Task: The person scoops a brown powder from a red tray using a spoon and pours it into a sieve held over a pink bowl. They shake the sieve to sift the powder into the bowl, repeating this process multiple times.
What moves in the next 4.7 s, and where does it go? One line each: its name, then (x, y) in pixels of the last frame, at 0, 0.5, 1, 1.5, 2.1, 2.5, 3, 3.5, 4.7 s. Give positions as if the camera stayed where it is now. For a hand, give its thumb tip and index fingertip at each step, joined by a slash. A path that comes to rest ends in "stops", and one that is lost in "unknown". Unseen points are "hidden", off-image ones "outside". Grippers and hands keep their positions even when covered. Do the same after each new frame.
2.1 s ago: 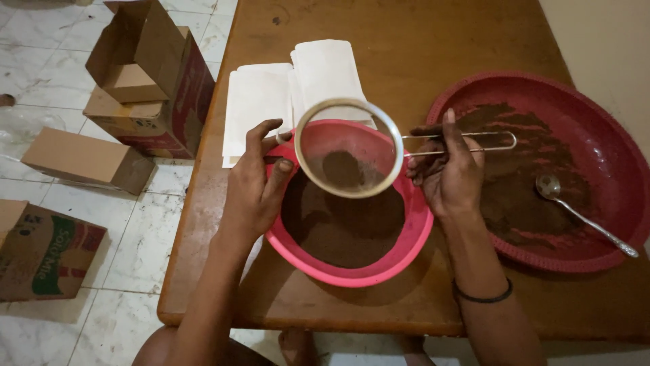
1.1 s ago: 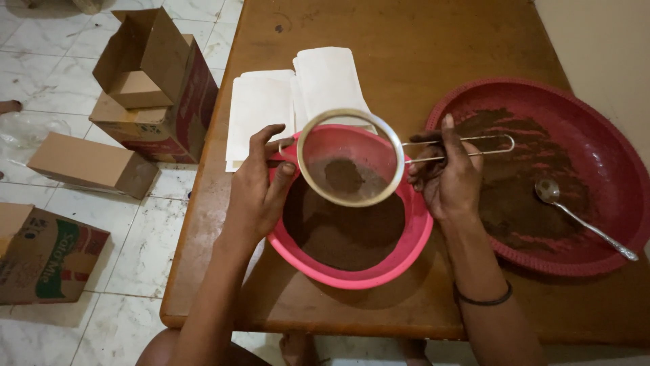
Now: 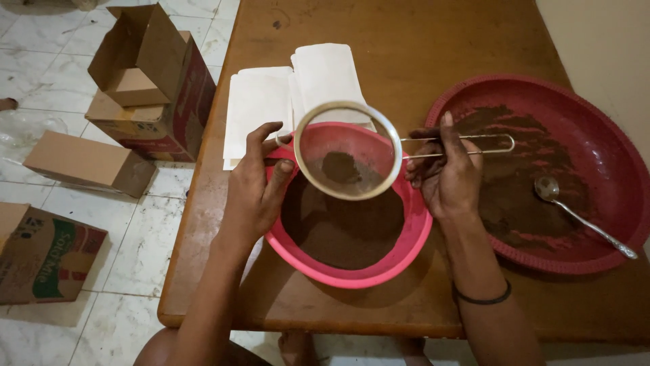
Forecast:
left hand: (293, 162)/(279, 124) (294, 159)/(280, 124) (293, 158)/(280, 123) (292, 157)/(279, 124) (295, 158)/(279, 122) (293, 158)/(280, 123) (290, 158)/(282, 125) (282, 155)/(288, 188) (281, 154)/(288, 189)

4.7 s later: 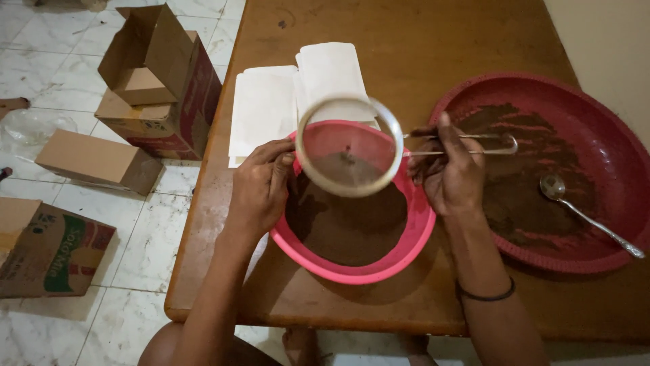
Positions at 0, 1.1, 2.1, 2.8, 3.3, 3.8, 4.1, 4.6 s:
metal mesh sieve with wire handle: (349, 145) (349, 146) (352, 143) (352, 136) (349, 138) (356, 142) (364, 141) (478, 127)
left hand: (285, 153)/(292, 188) (285, 153)/(291, 188) (283, 152)/(294, 181) (286, 153)/(300, 177) (283, 151)/(297, 176) (269, 151)/(297, 173) (244, 164)/(293, 187) (351, 243)/(309, 240)
right hand: (452, 120)/(424, 132) (449, 121)/(424, 132) (458, 119)/(425, 131) (453, 120)/(424, 129) (450, 119)/(423, 129) (461, 117)/(427, 131) (469, 112)/(442, 130) outside/(592, 136)

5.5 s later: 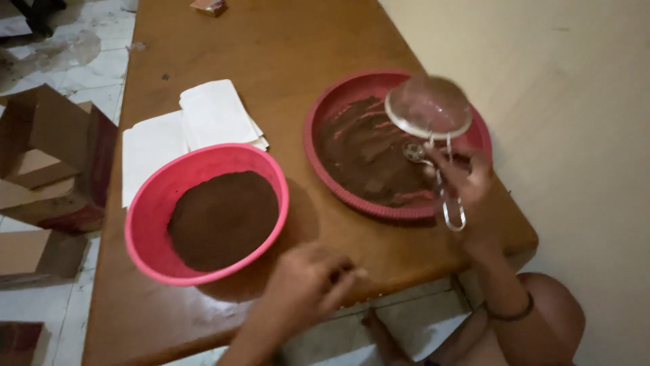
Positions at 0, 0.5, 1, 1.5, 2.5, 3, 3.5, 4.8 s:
metal mesh sieve with wire handle: (428, 109) (426, 117) (401, 105) (416, 114) (400, 125) (392, 115) (320, 88) (324, 89)
metal spoon: (432, 166) (432, 166) (432, 166) (432, 166) (432, 166) (432, 166) (432, 166) (490, 155)
left hand: (359, 277)/(348, 271) (468, 252)/(465, 257) (446, 236)/(452, 244) (354, 122)/(351, 126) (332, 78)/(310, 84) (424, 176)/(418, 179) (357, 151)/(356, 140) (325, 149)/(327, 156)
right hand: (433, 169)/(427, 148) (428, 187)/(434, 160) (444, 177)/(433, 174) (452, 168)/(437, 178) (443, 178)/(432, 179) (433, 184)/(441, 164) (444, 172)/(454, 153) (495, 152)/(500, 142)

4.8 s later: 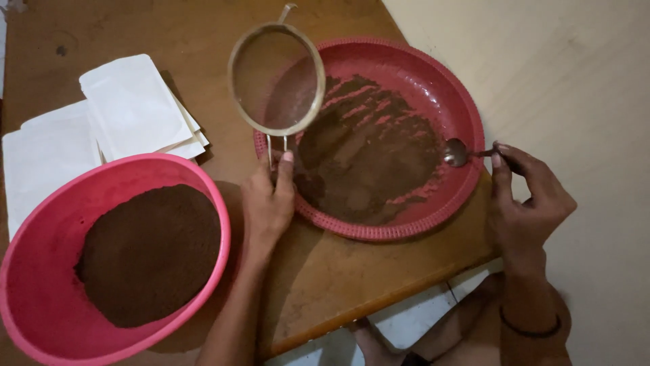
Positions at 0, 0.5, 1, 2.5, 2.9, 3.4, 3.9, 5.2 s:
metal mesh sieve with wire handle: (276, 79) (246, 73) (255, 81) (369, 148) (353, 140) (274, 101) (268, 100) (346, 136)
metal spoon: (485, 154) (457, 178) (424, 187) (408, 153) (393, 147) (464, 141) (378, 171) (398, 158)
left hand: (286, 160)/(290, 166) (274, 153)/(279, 161) (280, 155)/(291, 163) (337, 209)/(348, 220) (333, 200)/(348, 206) (295, 166)/(301, 159) (292, 164)/(299, 158) (329, 199)/(345, 200)
right hand: (498, 157)/(505, 146) (457, 180)/(454, 161) (415, 180)/(414, 167) (440, 161)/(450, 146) (419, 189)/(398, 182) (481, 147)/(485, 140) (387, 185)/(390, 175) (422, 189)/(422, 172)

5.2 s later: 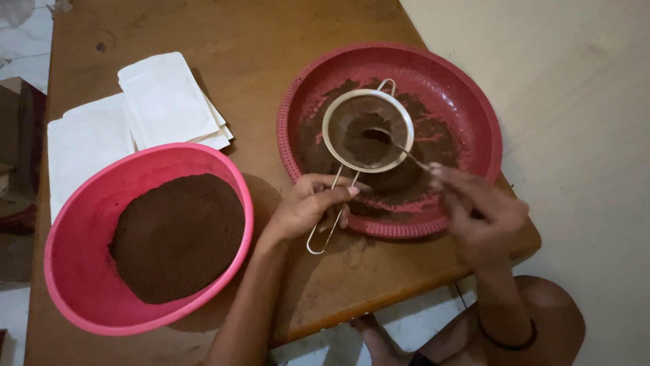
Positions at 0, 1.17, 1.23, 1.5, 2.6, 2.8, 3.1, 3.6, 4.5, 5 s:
metal mesh sieve with wire handle: (368, 131) (342, 192) (332, 201) (270, 202) (73, 224) (103, 210) (88, 215) (77, 212) (105, 204) (128, 184)
metal spoon: (414, 160) (440, 180) (440, 182) (445, 174) stops
left hand: (349, 191)/(363, 193) (355, 281)/(367, 270) (350, 292)/(362, 279) (309, 313)/(317, 299) outside/(20, 219) outside/(28, 227) outside/(16, 234) outside/(20, 238) outside/(22, 249) outside/(32, 249)
right hand: (440, 186)/(441, 168) (469, 197)/(478, 187) (444, 208)/(445, 200) (318, 246)/(305, 263) (159, 203)/(161, 226) (171, 198)/(173, 206) (199, 170)/(178, 205) (161, 185)/(174, 203) (197, 142)/(206, 173) (198, 132)/(207, 167)

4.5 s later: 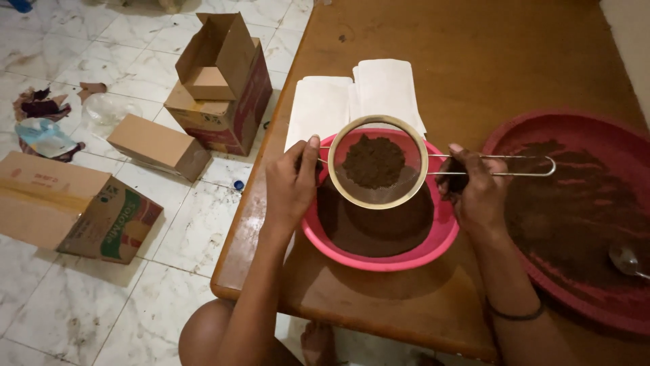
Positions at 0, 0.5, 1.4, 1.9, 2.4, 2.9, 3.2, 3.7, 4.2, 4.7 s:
metal mesh sieve with wire handle: (378, 163) (385, 154) (387, 151) (387, 158) (387, 158) (385, 156) (387, 151) (386, 156) (387, 157) (389, 151)
right hand: (461, 145)/(449, 171) (471, 138)/(457, 167) (474, 140)/(458, 169) (475, 139)/(460, 170) (476, 142)/(460, 172) stops

